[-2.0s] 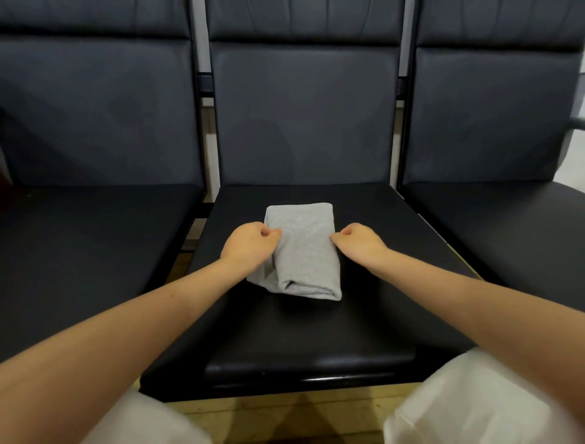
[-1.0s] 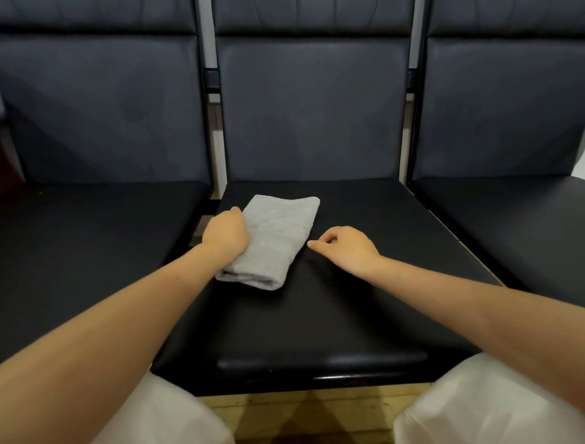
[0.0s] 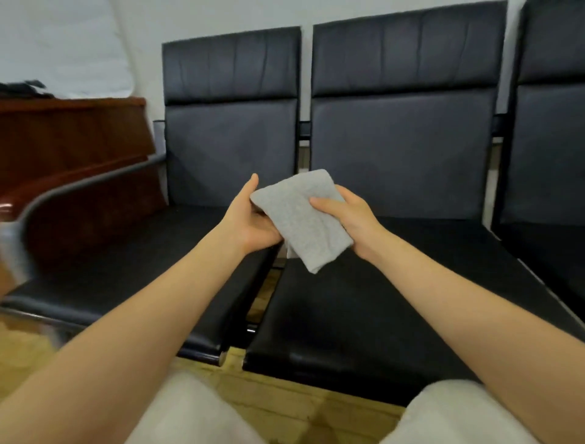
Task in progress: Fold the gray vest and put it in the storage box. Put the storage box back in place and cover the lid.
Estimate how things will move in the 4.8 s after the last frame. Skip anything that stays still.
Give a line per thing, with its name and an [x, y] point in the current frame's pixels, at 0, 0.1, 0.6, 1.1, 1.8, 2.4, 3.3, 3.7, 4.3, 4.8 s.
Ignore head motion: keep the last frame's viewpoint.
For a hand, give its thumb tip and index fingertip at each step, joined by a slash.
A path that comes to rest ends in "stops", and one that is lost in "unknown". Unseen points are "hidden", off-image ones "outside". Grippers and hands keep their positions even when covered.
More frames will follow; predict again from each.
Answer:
gray vest: [303, 218] [282, 218] [48, 207] outside outside [58, 84] stops
left hand: [262, 177]/[294, 193] [250, 182]/[271, 190] outside/[8, 168] outside outside outside outside outside unknown
right hand: [310, 198]/[312, 188] [288, 198]/[292, 185] [100, 236]/[101, 234] outside outside outside outside outside outside outside

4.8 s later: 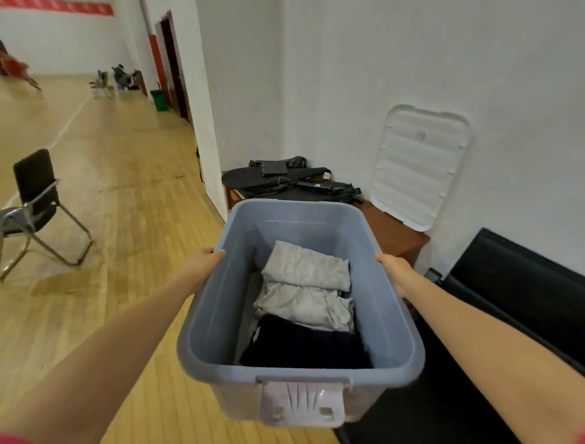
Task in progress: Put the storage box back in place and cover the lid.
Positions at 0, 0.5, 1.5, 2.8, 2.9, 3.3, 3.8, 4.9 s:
blue-gray plastic storage box: [301, 300] [346, 252] [337, 215] [373, 254] stops
white plastic box lid: [420, 167] [420, 167] [420, 167] [421, 186] [417, 183] [424, 145] [413, 147] [369, 221]
left hand: [226, 249]/[227, 256] [294, 205]/[292, 211] [325, 169]/[323, 174] [386, 116]/[389, 128] [385, 116]/[389, 129] [370, 71]/[370, 95] [330, 80]/[336, 105] [289, 171]/[290, 174]
right hand: [371, 255]/[374, 265] [402, 222]/[401, 226] [387, 207]/[384, 219] [458, 130]/[456, 141] [453, 124]/[447, 133] [444, 77]/[434, 98] [397, 83]/[394, 94] [351, 198]/[360, 204]

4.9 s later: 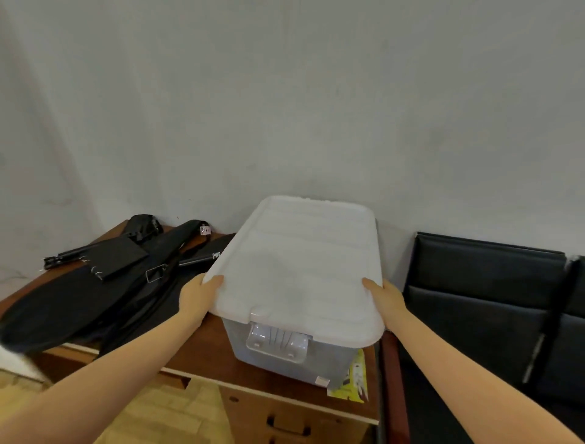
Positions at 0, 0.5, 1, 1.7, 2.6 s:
white plastic box lid: [302, 265] [301, 266] [303, 267] [308, 279] [301, 268]
left hand: [220, 276]/[217, 276] [262, 322]/[259, 294] [264, 320]/[262, 301] [255, 232]/[249, 235] [261, 218]/[253, 234]
right hand: [364, 280]/[367, 280] [365, 281]/[366, 284] [365, 282]/[368, 285] [350, 224]/[360, 220] [317, 203]/[325, 211]

